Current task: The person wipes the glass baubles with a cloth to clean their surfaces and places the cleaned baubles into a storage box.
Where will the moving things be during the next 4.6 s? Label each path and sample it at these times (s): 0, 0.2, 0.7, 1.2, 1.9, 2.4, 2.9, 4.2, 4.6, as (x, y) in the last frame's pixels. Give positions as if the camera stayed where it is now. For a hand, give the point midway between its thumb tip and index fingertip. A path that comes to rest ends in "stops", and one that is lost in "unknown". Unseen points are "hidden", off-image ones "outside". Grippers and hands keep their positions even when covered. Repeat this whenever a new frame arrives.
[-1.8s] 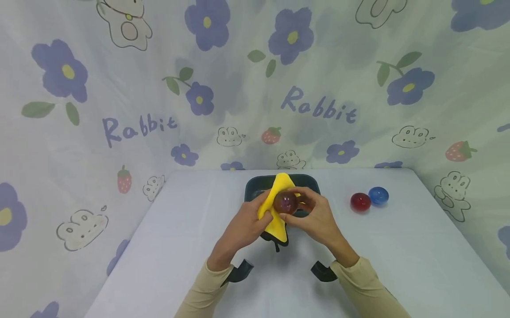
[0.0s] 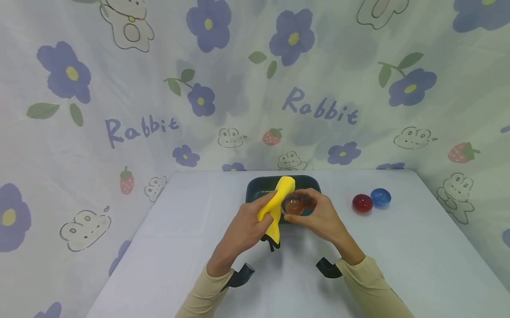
purple glass ball: (292, 205) (290, 207) (283, 211) (283, 208) (288, 202) (290, 199) (291, 201) (282, 211) (286, 205)
right hand: (281, 207) (278, 209) (272, 216) (273, 211) (279, 204) (282, 200) (281, 203) (270, 213) (276, 207)

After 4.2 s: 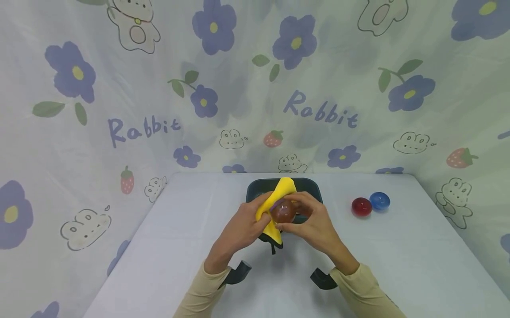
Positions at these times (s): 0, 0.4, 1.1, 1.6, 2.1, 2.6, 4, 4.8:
purple glass ball: (283, 211) (287, 206) (291, 200) (293, 205) (288, 208) (284, 213) (289, 202) (289, 206)
right hand: (271, 213) (277, 207) (282, 201) (281, 204) (275, 213) (270, 217) (280, 204) (279, 208)

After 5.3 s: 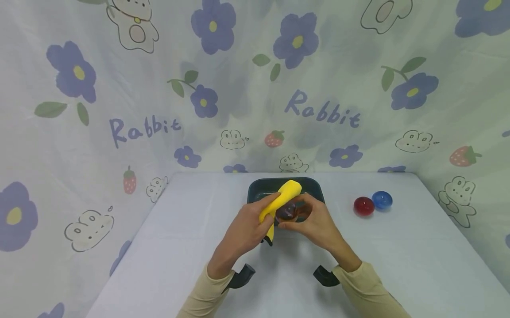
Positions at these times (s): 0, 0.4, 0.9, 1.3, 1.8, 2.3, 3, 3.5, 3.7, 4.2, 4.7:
purple glass ball: (287, 211) (282, 214) (284, 210) (289, 204) (294, 200) (295, 202) (290, 210) (285, 214) (285, 212) (288, 205) (292, 202)
right hand: (275, 215) (271, 217) (274, 212) (280, 207) (285, 202) (284, 204) (278, 213) (275, 216) (276, 213) (281, 207) (283, 205)

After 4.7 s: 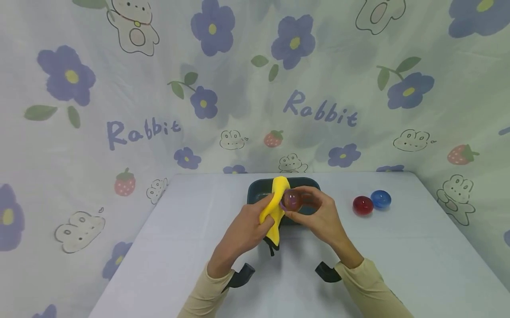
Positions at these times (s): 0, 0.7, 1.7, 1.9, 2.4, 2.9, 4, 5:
yellow cloth with black trim: (274, 208) (273, 203) (278, 201) (277, 200) (274, 203) (276, 216) (271, 230) (251, 255)
purple glass ball: (291, 201) (290, 202) (281, 213) (281, 214) (283, 210) (287, 204) (298, 199) (290, 189)
left hand: (266, 207) (265, 205) (266, 205) (266, 205) (266, 205) (263, 206) (251, 219) (226, 243)
right hand: (282, 203) (279, 204) (270, 217) (271, 217) (275, 213) (280, 208) (290, 202) (282, 191)

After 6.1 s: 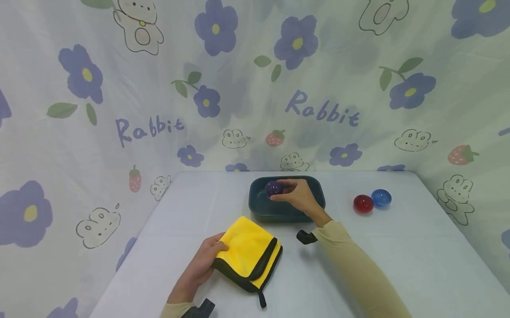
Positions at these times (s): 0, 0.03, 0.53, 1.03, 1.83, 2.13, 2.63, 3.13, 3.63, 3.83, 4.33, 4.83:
purple glass ball: (274, 190) (274, 190) (272, 196) (270, 201) (271, 203) (277, 201) stops
right hand: (266, 191) (266, 192) (263, 197) (263, 202) (265, 200) (277, 192) (326, 181) (373, 182) (382, 192) (380, 195) (378, 199) (382, 201)

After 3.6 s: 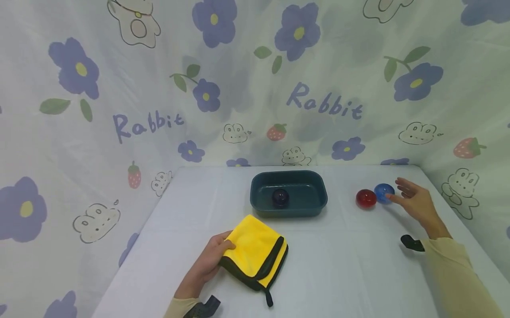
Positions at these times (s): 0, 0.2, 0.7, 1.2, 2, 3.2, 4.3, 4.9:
yellow cloth with black trim: (254, 253) (254, 252) (255, 253) (255, 253) (249, 237) (272, 191) (294, 187) (287, 192)
blue glass ball: (384, 193) (384, 193) (385, 193) (388, 196) (383, 182) (317, 185) (295, 203) (292, 200)
left hand: (230, 240) (230, 240) (231, 241) (231, 241) (229, 228) (253, 182) (278, 195) (275, 193)
right hand: (385, 187) (383, 190) (381, 194) (385, 196) (380, 183) (312, 185) (287, 202) (286, 201)

